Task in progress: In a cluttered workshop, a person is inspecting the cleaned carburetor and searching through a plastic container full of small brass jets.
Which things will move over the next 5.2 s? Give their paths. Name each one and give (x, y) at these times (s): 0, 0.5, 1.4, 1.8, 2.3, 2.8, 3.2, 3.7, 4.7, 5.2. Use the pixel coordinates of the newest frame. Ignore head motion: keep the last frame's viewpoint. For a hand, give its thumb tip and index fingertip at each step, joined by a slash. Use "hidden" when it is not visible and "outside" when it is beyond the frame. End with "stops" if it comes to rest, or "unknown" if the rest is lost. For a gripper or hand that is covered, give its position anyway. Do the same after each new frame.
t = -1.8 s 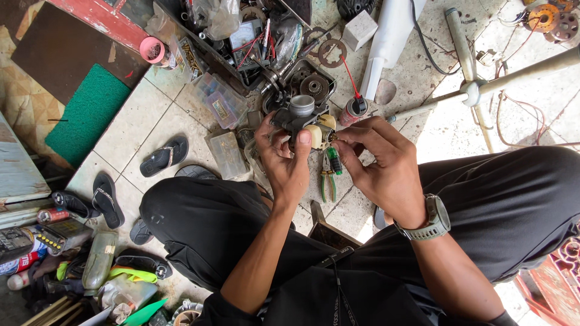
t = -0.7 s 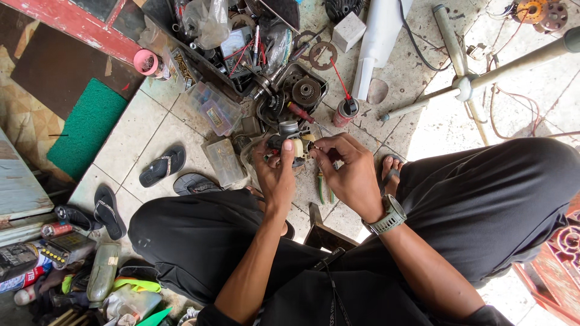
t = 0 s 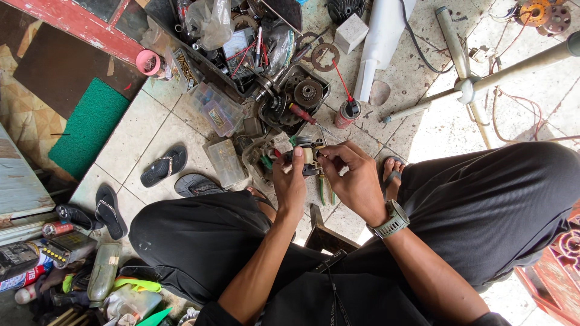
carburetor with cream floats: (305, 158) (315, 162) (321, 159) (315, 150) (318, 150) (317, 150) (274, 131) (229, 125) (174, 123) (151, 94)
small brass jet: (319, 155) (333, 158) (334, 157) (340, 158) (348, 160) (355, 162) hidden hidden hidden hidden
left hand: (297, 149)/(289, 157) (310, 155)/(302, 164) (311, 151)/(304, 160) (295, 144)/(305, 140) (296, 144)/(307, 132) (295, 147)/(303, 133) (248, 134)/(269, 121) (201, 133)/(223, 121) (142, 135)/(177, 121) (116, 105)/(155, 85)
right hand: (321, 159)/(321, 153) (333, 164)/(334, 157) (336, 161)/(336, 155) (359, 146)/(358, 143) (353, 155)/(351, 148) (362, 147)/(350, 148) (399, 127)/(396, 117) (354, 162)/(347, 159) (343, 146)/(335, 143) (344, 106)/(337, 108)

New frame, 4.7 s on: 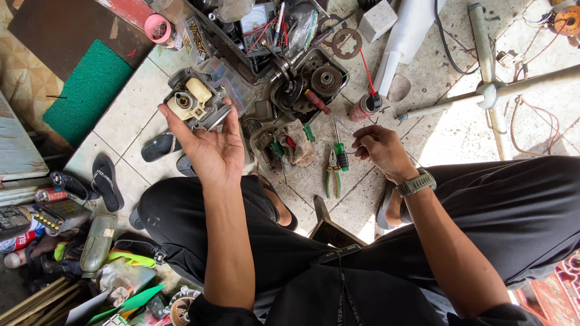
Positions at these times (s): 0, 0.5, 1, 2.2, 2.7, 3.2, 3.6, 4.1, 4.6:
carburetor with cream floats: (196, 99) (176, 63) (256, 29) (286, 55) (279, 55) (276, 59) (282, 64) (282, 67) (281, 73)
white paper roll: (408, 34) (408, 34) (408, 34) (408, 34) (414, 26) (439, 21) (426, 36) (422, 41) (422, 41)
worn sandpaper piece: (398, 88) (398, 88) (398, 88) (398, 88) (398, 88) (398, 88) (398, 88) (398, 88) (410, 84)
left hand: (162, 109)/(198, 97) (138, 72)/(179, 53) (228, 14)/(255, 21) (269, 42)/(282, 47) (260, 42)/(279, 49) (258, 44)/(275, 51) (263, 49)/(280, 56) (261, 54)/(281, 60) (261, 60)/(278, 64)
right hand: (364, 141)/(355, 137) (373, 99)/(365, 100) (366, 47)/(360, 46) (368, 44)/(398, 20) (391, 71)/(396, 79) (462, 48)/(459, 55) (433, 54)/(443, 37) (397, 31)/(416, 19) (413, 106)/(408, 100)

